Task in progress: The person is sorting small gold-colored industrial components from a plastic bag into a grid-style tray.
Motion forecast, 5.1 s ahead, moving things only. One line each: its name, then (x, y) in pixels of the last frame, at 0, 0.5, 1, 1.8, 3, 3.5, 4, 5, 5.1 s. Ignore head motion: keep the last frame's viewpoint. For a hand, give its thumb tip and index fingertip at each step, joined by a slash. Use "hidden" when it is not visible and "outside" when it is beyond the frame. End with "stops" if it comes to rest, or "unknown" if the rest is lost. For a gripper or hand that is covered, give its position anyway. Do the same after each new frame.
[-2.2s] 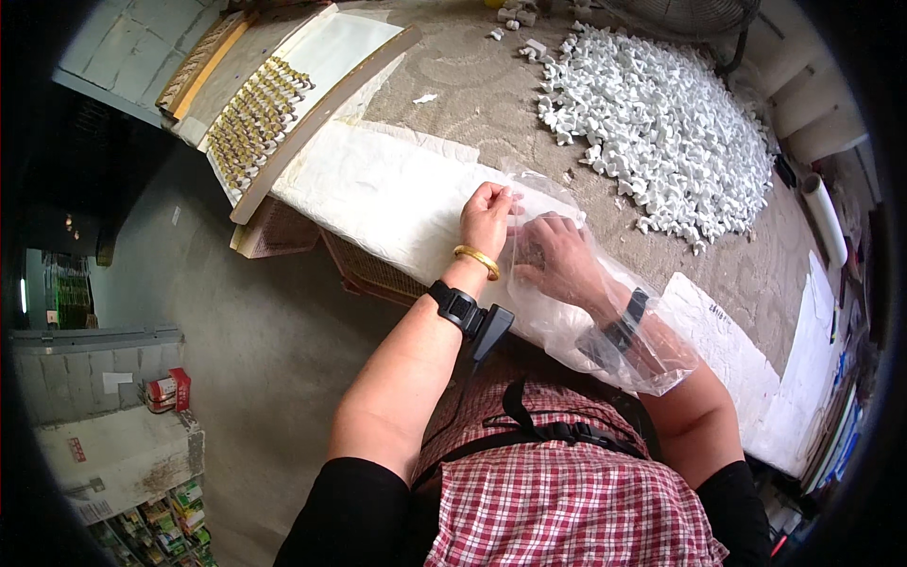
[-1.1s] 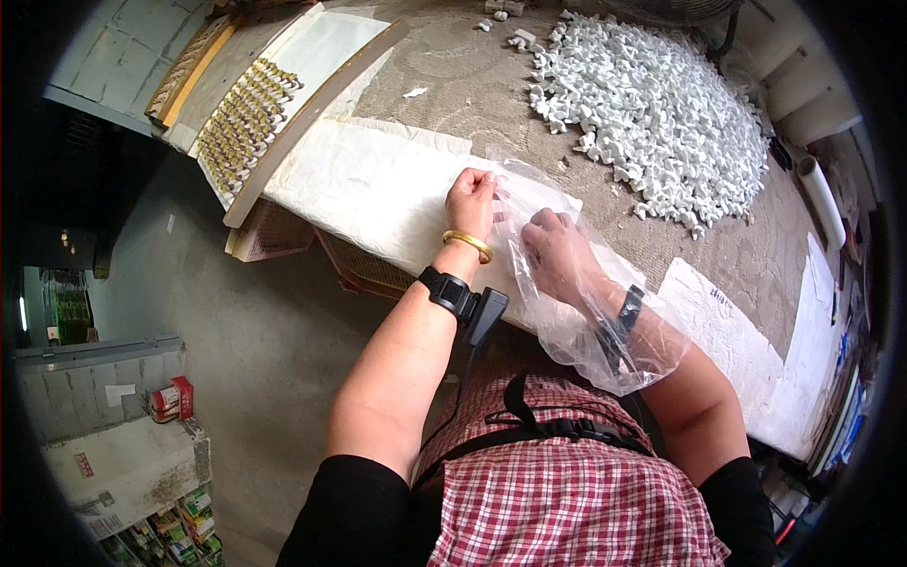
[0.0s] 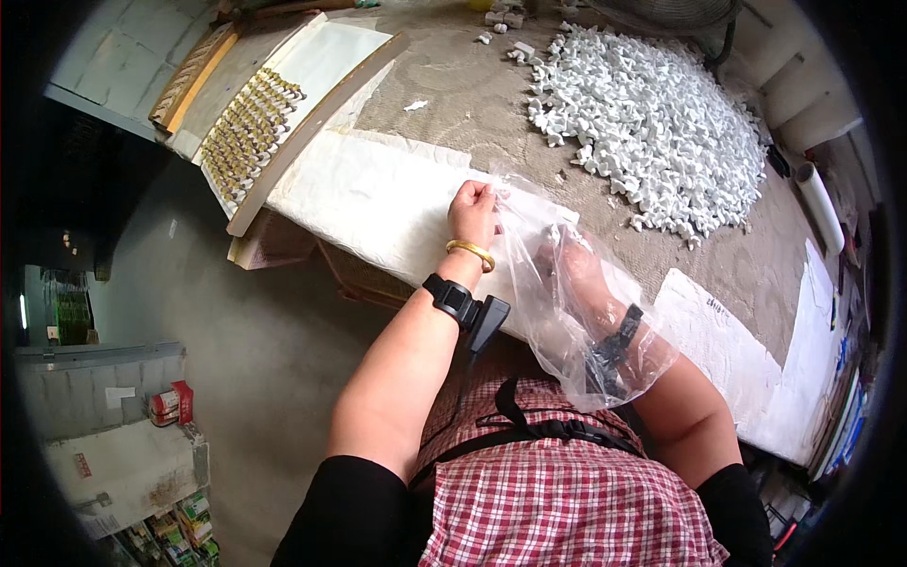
clear plastic bag: (574, 295) (561, 243) (452, 199) (378, 183) (383, 178) (384, 162) (391, 162) (391, 171) (390, 172)
large bunch of gold and brown components: (556, 258) (561, 210) (495, 180) (456, 61) (432, 65) stops
small bunch of gold and brown components: hidden (552, 245) (552, 245) (552, 245) (391, 207) (402, 205) (424, 203) (436, 206) (434, 207)
left hand: (490, 184)/(496, 190) (458, 156)/(460, 164) (357, 146)/(363, 151) (288, 186)/(295, 190) (322, 187)/(339, 185) (329, 142)/(349, 136) (328, 160)/(345, 163) (331, 182)/(336, 179) (332, 182)/(337, 180)
right hand: (543, 260)/(543, 255) (548, 218)/(550, 213) (496, 156)/(485, 165) (460, 42)/(461, 47) (357, 182)/(352, 164) (363, 187)/(360, 159) (383, 172)/(377, 159) (383, 173)/(387, 173) (381, 177)/(385, 172)

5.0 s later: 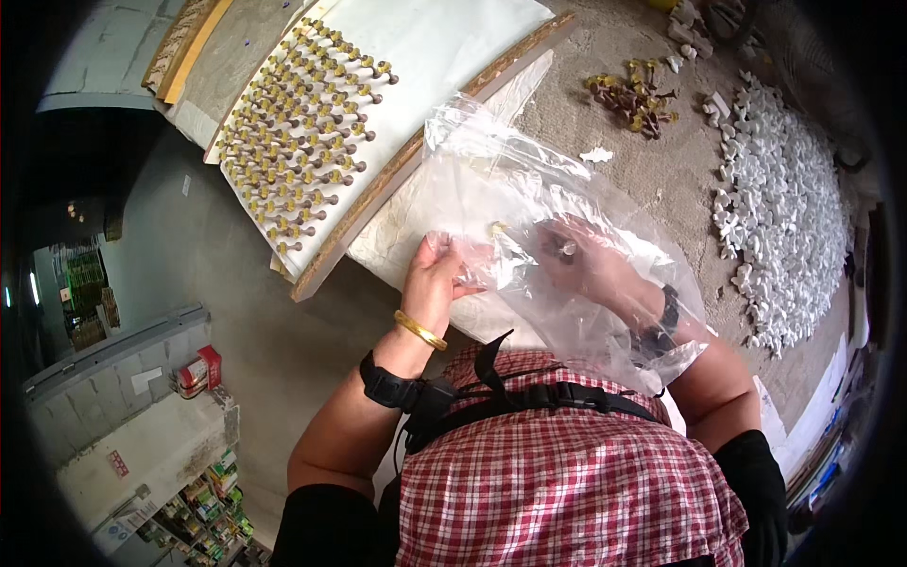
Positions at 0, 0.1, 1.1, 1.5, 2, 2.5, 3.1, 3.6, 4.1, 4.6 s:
clear plastic bag: (553, 248) (551, 249) (554, 238) (545, 243) (541, 251) (532, 261) (503, 260) (499, 273) (499, 268) (489, 292)
small bunch of gold and brown components: (560, 247) (557, 248) (546, 270) (550, 269) (566, 273) (577, 277) (711, 274) (666, 111) hidden hidden
left hand: (458, 245)/(463, 237) (460, 246)/(465, 238) (469, 251)/(480, 232) (460, 246)/(469, 230) (440, 253)/(451, 239) (430, 263)/(439, 248) (400, 269)/(413, 258) (397, 296)/(404, 281) (410, 299)/(392, 269) (489, 274)/(492, 239)
right hand: (547, 256)/(543, 245) (544, 262)/(542, 245) (554, 286)/(544, 259) (566, 302)/(548, 284) (576, 305)/(562, 285) (583, 310)/(571, 288) (719, 315)/(697, 290) (649, 108)/(659, 98) (659, 158)/(644, 146) (501, 327)/(500, 309)

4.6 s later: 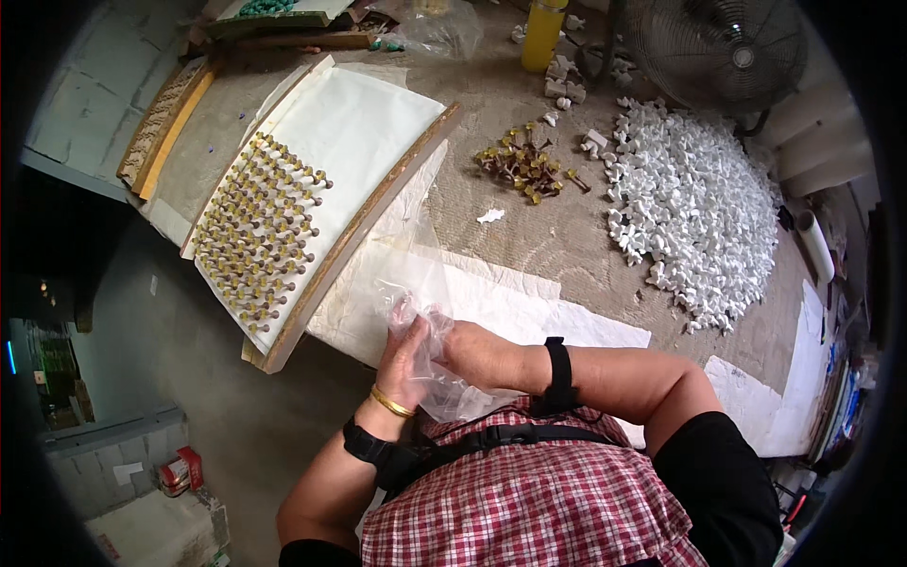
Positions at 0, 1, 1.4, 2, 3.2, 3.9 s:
clear plastic bag: (422, 340) (502, 387) (450, 375) (487, 452) hidden hidden
left hand: (417, 323)/(419, 299) (448, 416)/(468, 358) (465, 408)/(434, 321) (515, 477)/(556, 415) (371, 246)/(362, 226) (393, 249)/(387, 222)
right hand: (438, 368)/(436, 355) (489, 378)/(487, 337) (438, 383)/(433, 320) (482, 505)/(492, 375) (580, 209)/(578, 204) (545, 185)/(561, 146)

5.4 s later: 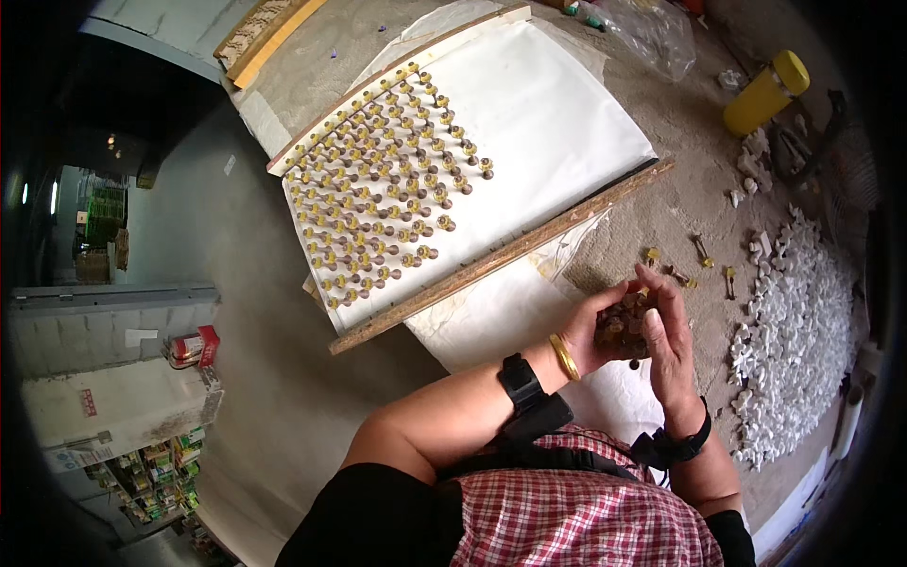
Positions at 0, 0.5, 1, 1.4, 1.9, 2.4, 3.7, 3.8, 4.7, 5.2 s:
large bunch of gold and brown components: (624, 325) (606, 332) (572, 327) (559, 318) (541, 319) (545, 328) (526, 338) stops
gold-headed component with brown stem: hidden (625, 287) (621, 295) (623, 286) (631, 251) (526, 203) (493, 203) stops
left hand: (624, 284)/(651, 290) (593, 290)/(624, 293) (556, 292)/(588, 290) (538, 286)/(572, 280) (520, 287)/(556, 282) (528, 297)/(565, 293) (516, 310)/(552, 306) (517, 311)/(552, 305) unknown
right hand: (649, 312)/(647, 277) (639, 317)/(637, 281) (636, 318)/(642, 305) (630, 303)/(637, 297) (643, 260)/(626, 262) (542, 207)/(545, 203) (492, 211)/(497, 202) stops

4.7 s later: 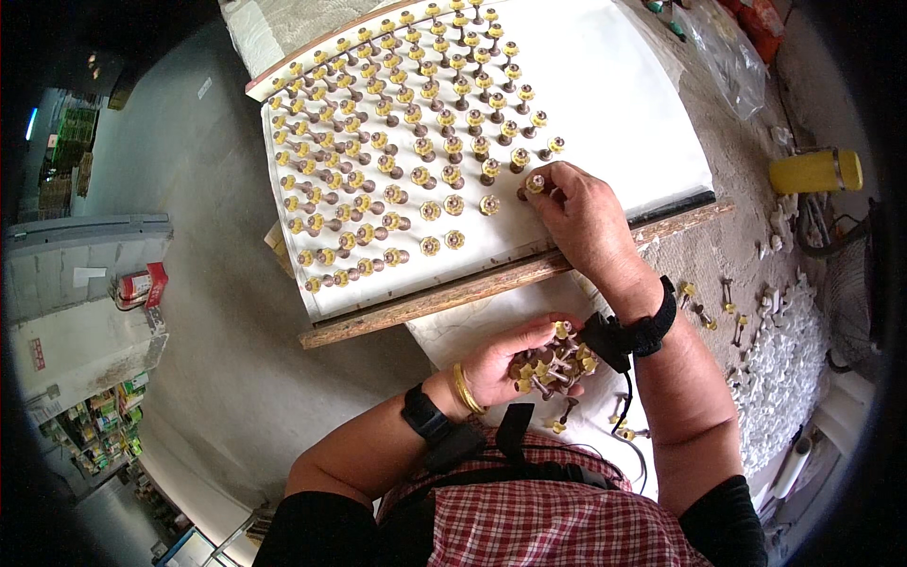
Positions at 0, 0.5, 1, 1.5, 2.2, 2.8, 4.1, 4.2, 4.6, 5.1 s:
large bunch of gold and brown components: (552, 360) (553, 360) (553, 359) (554, 360) (554, 360) (553, 359) (545, 361) (536, 362) (461, 355) (436, 376)
white tray with wooden edges: (488, 137) (488, 137) (488, 137) (488, 137) (488, 137) (488, 137) (488, 137) (493, 132) (504, 146) (506, 158)
gold-headed component with brown stem: (533, 186) (534, 185) (528, 186) (527, 187) (527, 189) (527, 201) (639, 204) (666, 202) (686, 231) (694, 265)
right hand: (537, 196)/(543, 184) (542, 199)/(547, 187) (538, 199)/(542, 188) (538, 199)/(541, 189) (537, 201)/(541, 193) (538, 207)/(545, 200) (628, 213)/(630, 208) (652, 210)/(657, 209) (665, 238)/(671, 237) (666, 278)/(672, 277)

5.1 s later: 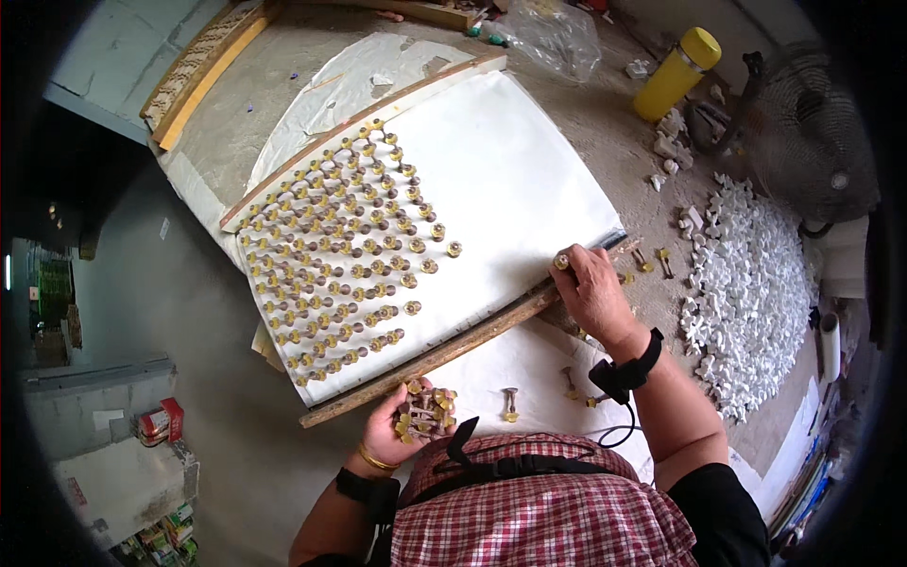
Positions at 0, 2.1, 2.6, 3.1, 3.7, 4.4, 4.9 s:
large bunch of gold and brown components: (424, 412) (497, 325) (503, 326) (503, 324) (511, 325) stops
gold-headed component with brown stem: (561, 261) (402, 120) stops
gold-headed component with brown stem: hidden hidden hidden (524, 162) (461, 134) (428, 111) (432, 108)
left hand: (398, 386)/(427, 385) (481, 288)/(512, 295) (484, 287)/(517, 294) (489, 287)/(522, 295) (497, 290)/(527, 290) stops
right hand: (563, 272)/(568, 270) (620, 167)/(623, 165) (646, 268)/(647, 265) (538, 163)/(540, 169) (479, 143)/(465, 130) (441, 116)/(445, 106) (450, 115)/(455, 103)

